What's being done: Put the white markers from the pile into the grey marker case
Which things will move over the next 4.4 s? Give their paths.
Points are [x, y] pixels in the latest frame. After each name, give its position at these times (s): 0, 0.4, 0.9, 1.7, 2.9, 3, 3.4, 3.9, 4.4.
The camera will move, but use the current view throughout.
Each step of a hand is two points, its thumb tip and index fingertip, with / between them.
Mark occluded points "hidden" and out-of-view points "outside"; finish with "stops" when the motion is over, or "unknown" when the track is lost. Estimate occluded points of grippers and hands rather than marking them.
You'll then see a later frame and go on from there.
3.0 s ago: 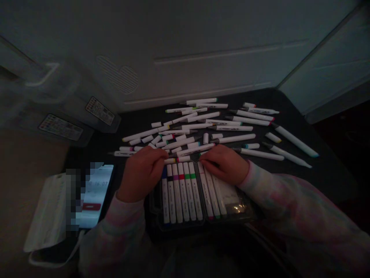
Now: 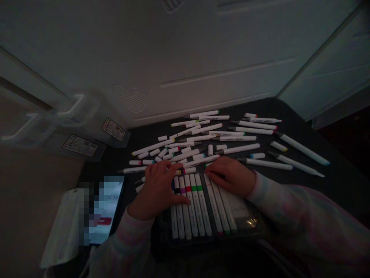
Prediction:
white marker with lime green tip: [183, 124] [183, 124] [183, 124] [183, 124] [172, 112] [176, 96] hidden hidden [243, 121]
left hand: [188, 204]/[181, 166] [188, 202]/[187, 170] [176, 181]/[176, 168] [101, 177]/[98, 161] [168, 116]/[166, 114] [166, 110]/[166, 111] unknown
right hand: [209, 175]/[206, 176] [209, 174]/[206, 176] [207, 173]/[204, 175] [254, 125]/[240, 130] [209, 156]/[205, 161] [209, 156]/[205, 161] [249, 139]/[228, 141] unknown

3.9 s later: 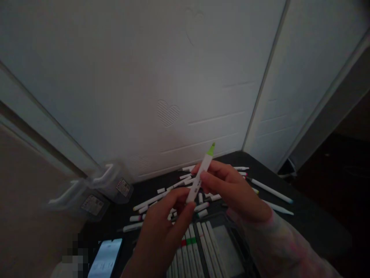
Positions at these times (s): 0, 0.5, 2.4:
white marker with lime green tip: [200, 176] [198, 182] [220, 183]
left hand: [194, 206]/[195, 194] [202, 216]/[203, 203] [146, 220]/[154, 219]
right hand: [198, 176]/[191, 176] [196, 172]/[187, 179] [213, 179]/[216, 187]

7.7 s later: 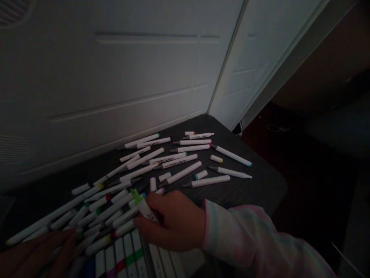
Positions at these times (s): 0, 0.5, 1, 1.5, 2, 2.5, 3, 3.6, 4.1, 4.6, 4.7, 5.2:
white marker with lime green tip: [151, 217] [146, 227] [150, 224] [156, 208] [156, 205] [161, 201] [159, 204] [159, 204] [150, 228] [145, 235] [145, 230] [151, 230]
white marker cap: hidden hidden hidden hidden hidden hidden hidden [37, 265] [78, 255] [87, 259] [93, 253] [116, 241]
right hand: [135, 229]/[152, 224] [128, 246]/[148, 233] [135, 238]/[150, 233] [143, 217]/[156, 221] [144, 213]/[158, 217] [147, 205]/[159, 207] [146, 207]/[156, 211] [146, 207]/[157, 212] [140, 238]/[133, 250] [137, 248]/[142, 254] [137, 246]/[139, 249] [143, 245]/[144, 240]

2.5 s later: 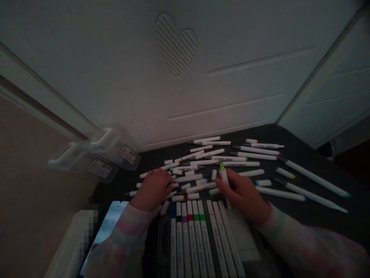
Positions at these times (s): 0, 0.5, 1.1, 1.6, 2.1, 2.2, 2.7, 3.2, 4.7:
white marker with lime green tip: [225, 184] [225, 185] [225, 185] [223, 194] [215, 200] [214, 197] [217, 200] stops
white marker cap: hidden [181, 202] [189, 175] [185, 188] [189, 192] [189, 192] [196, 195] stops
left hand: [173, 187]/[172, 187] [179, 206]/[189, 181] [188, 175]/[190, 165] [185, 187]/[185, 185] [192, 191]/[190, 186] [193, 192]/[192, 185] [198, 195]/[201, 191] [199, 195]/[201, 193] [201, 196]/[200, 194]
right hand: [216, 181]/[222, 188] [216, 183]/[220, 190] [216, 182]/[222, 191] [217, 196]/[209, 203] [211, 203]/[210, 211] [211, 203]/[207, 208] [213, 205]/[209, 206] [212, 205]/[211, 208] [213, 203]/[207, 202]

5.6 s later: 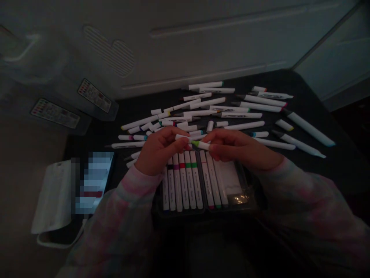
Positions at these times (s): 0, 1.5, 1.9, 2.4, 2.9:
white marker with lime green tip: [213, 148] [220, 137] [223, 136] [225, 131] [229, 127]
white marker cap: [183, 139] [168, 135] [169, 137] hidden hidden
left hand: [188, 139]/[188, 138] [168, 138]/[171, 132] [171, 139]/[173, 133] [180, 140]/[180, 138] [177, 138]/[177, 138]
right hand: [208, 149]/[201, 147] [216, 140]/[212, 133] [219, 131]/[211, 128] [223, 126]/[216, 124] [225, 126]/[221, 119]

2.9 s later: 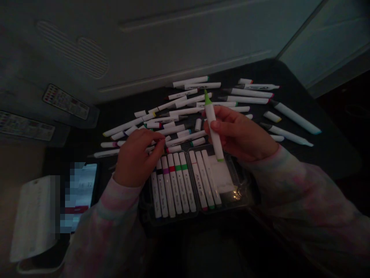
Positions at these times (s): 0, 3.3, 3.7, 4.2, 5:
white marker with lime green tip: [213, 126] hidden [204, 168] [202, 165] [201, 164]
white cap of purple marker: [165, 162] [165, 162] [169, 169] [181, 183] [168, 171]
left hand: [162, 142]/[164, 141] [171, 180]/[168, 162] [175, 174]/[170, 163] [182, 187]/[176, 175] [171, 175]/[166, 164]

